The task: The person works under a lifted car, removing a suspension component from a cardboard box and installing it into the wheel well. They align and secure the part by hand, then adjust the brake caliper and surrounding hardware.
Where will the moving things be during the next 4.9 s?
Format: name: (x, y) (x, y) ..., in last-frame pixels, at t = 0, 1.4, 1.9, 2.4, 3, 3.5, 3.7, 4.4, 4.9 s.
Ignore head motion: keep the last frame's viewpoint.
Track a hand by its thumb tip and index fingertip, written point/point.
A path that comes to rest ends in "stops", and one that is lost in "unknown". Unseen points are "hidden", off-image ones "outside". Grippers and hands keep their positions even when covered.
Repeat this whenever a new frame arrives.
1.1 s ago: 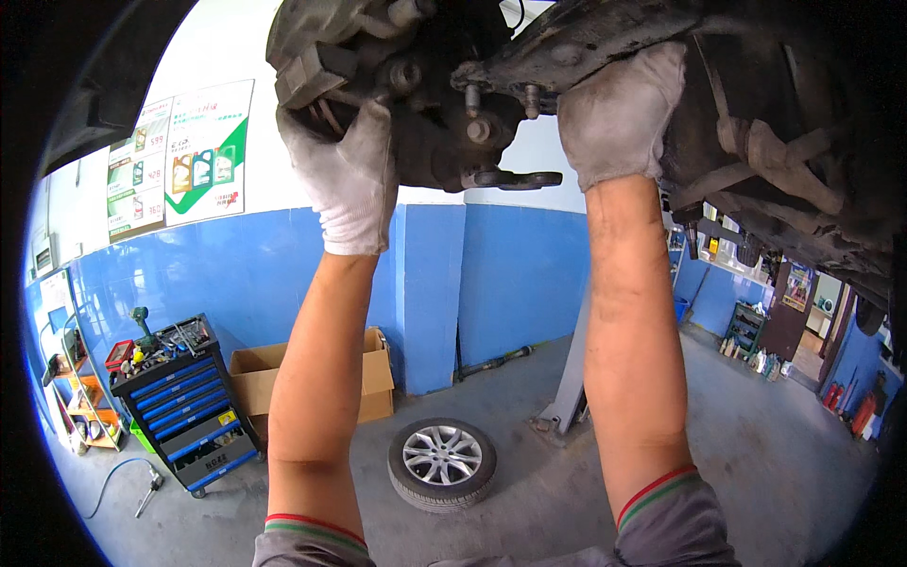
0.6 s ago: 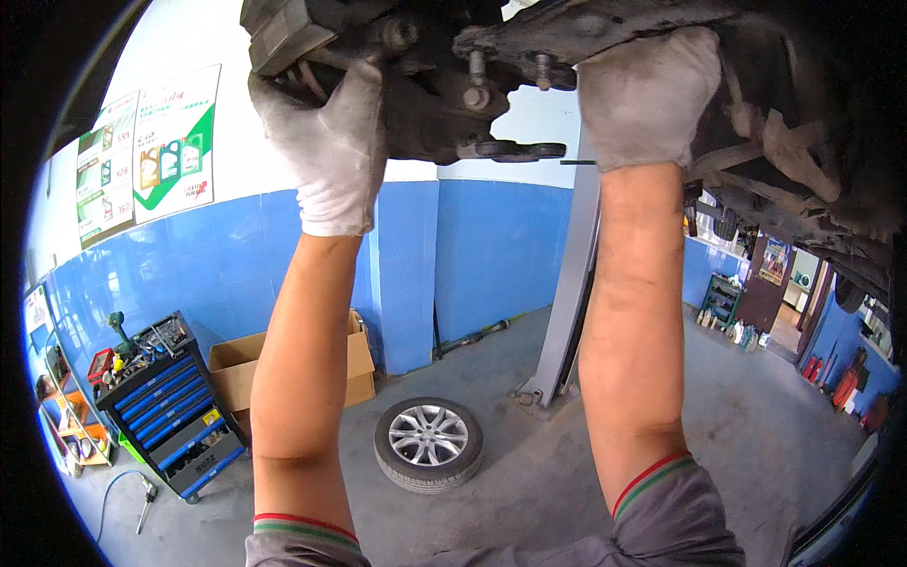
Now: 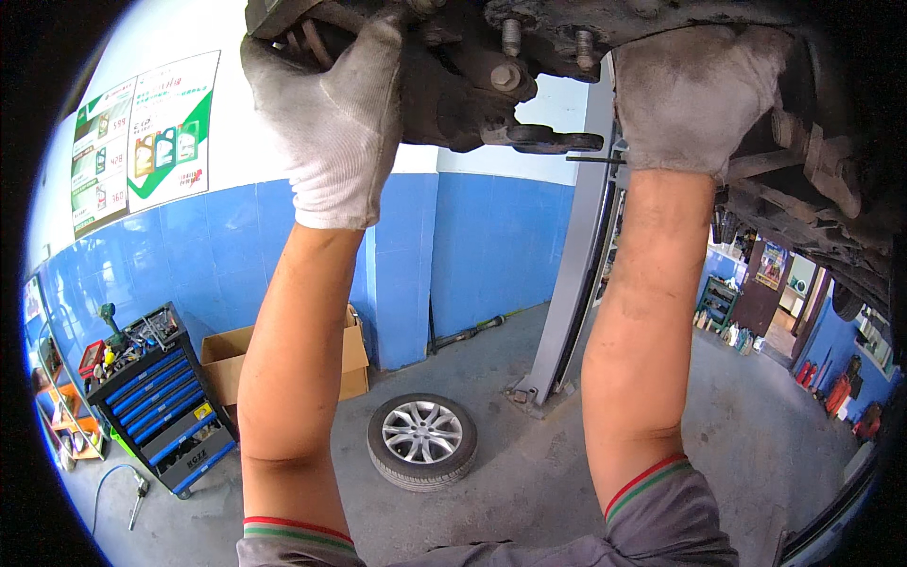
steering knuckle and brake assembly: (415, 64) (415, 66) (405, 55) (405, 62) (357, 64) (361, 62) (378, 70) (472, 88) (453, 82)
lower control arm with studs: (609, 20) (628, 60) (622, 52) (611, 48) (601, 57) (597, 31) (588, 25) (566, 7) (564, 2)
left hand: (383, 23)/outside outside (369, 31)/outside (360, 31)/outside (318, 21)/(316, 5) (335, 28)/(318, 10) (393, 42)/outside (503, 58)/outside outside

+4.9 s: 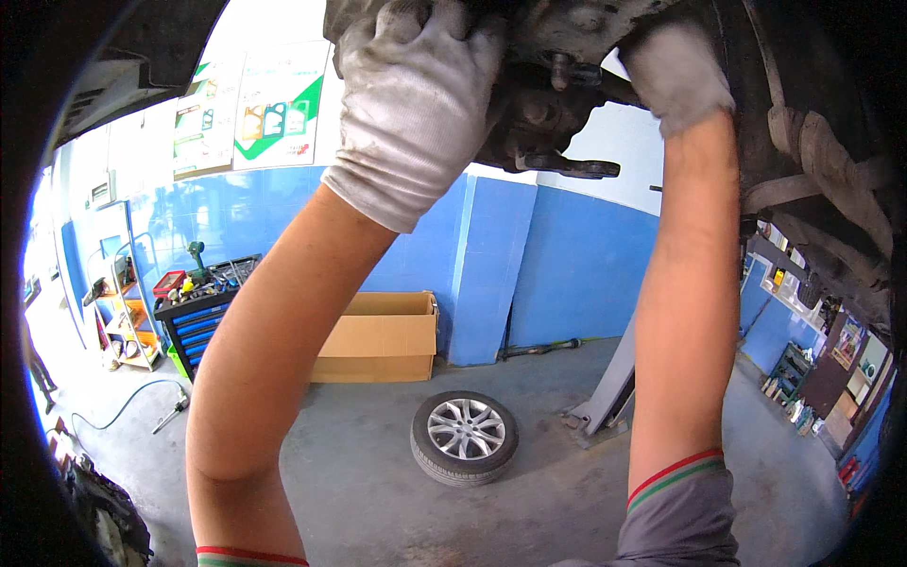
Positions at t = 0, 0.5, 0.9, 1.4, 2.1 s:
steering knuckle and brake assembly: (503, 102) (492, 93) (490, 79) (481, 46) (481, 46)
left hand: (485, 26)/outside (459, 61)/(439, 14) (493, 68)/(513, 7) (559, 397)/(563, 382) (705, 200)/(703, 202)
right hand: outside outside (590, 22)/(592, 19) (538, 420)/(554, 382) (589, 486)/(588, 474)

